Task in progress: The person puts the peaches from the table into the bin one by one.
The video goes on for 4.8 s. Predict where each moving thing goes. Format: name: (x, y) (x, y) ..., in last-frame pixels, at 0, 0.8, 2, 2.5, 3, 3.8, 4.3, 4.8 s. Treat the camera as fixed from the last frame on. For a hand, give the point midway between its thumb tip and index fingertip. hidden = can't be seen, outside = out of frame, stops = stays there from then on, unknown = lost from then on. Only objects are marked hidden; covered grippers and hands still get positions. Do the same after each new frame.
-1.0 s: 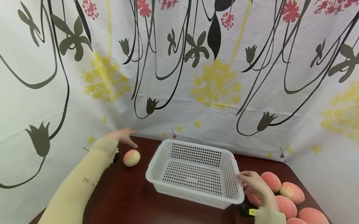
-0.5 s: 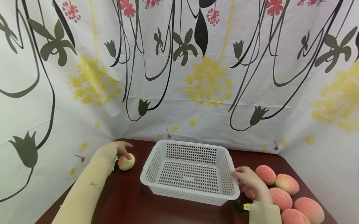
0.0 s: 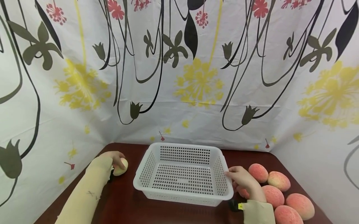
pale yellow and pink peach: (120, 166) (119, 160) (124, 135) (140, 135) (153, 141) (175, 149) (190, 152) (201, 156)
left hand: (127, 164) (125, 157) (133, 135) (149, 136) (160, 141) (182, 149) (196, 153) (207, 157)

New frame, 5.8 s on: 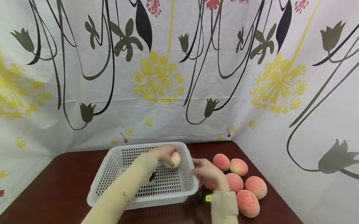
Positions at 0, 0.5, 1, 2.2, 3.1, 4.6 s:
left hand: (179, 160) (179, 161) (179, 162) (129, 130) (104, 157) (107, 161)
right hand: (192, 165) (192, 165) (192, 164) (193, 164) (191, 164) (198, 156)

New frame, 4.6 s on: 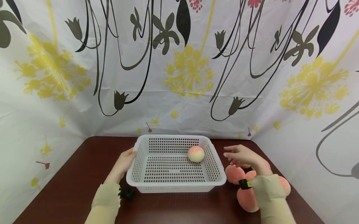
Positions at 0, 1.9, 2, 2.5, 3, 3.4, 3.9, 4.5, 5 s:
pink peach with yellowish patch: hidden hidden hidden (258, 164) (266, 162) (266, 157) (258, 145) (254, 143) (256, 140)

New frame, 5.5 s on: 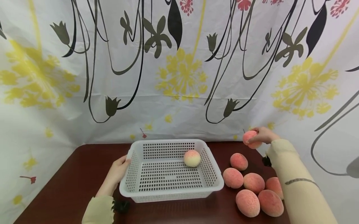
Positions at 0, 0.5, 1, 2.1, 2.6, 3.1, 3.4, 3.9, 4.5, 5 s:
pink peach with yellowish patch: (252, 139) (248, 138) (247, 137) (230, 131) (220, 131) (207, 131) (202, 133) (195, 136) (179, 141) (167, 147)
right hand: (252, 137) (248, 134) (246, 134) (229, 129) (219, 129) (206, 129) (201, 129) (194, 133) (178, 139) (166, 143)

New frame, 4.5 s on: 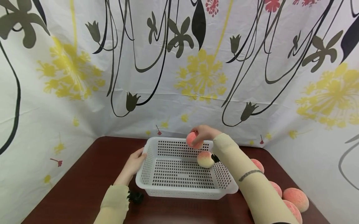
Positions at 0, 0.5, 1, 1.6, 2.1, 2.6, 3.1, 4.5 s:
pink peach with yellowish patch: (195, 141) (183, 146) (172, 150) (164, 154) (161, 156) stops
right hand: (194, 139) (181, 142) (172, 149) (164, 154) stops

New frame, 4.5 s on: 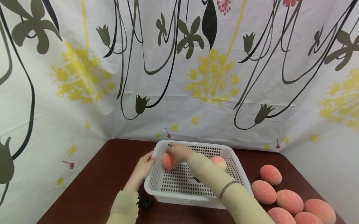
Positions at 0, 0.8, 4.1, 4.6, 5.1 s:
pink peach: (270, 175) (270, 175) (275, 156) (269, 154) (264, 149)
right hand: (172, 160) (208, 142) (274, 155) (268, 152) (263, 148)

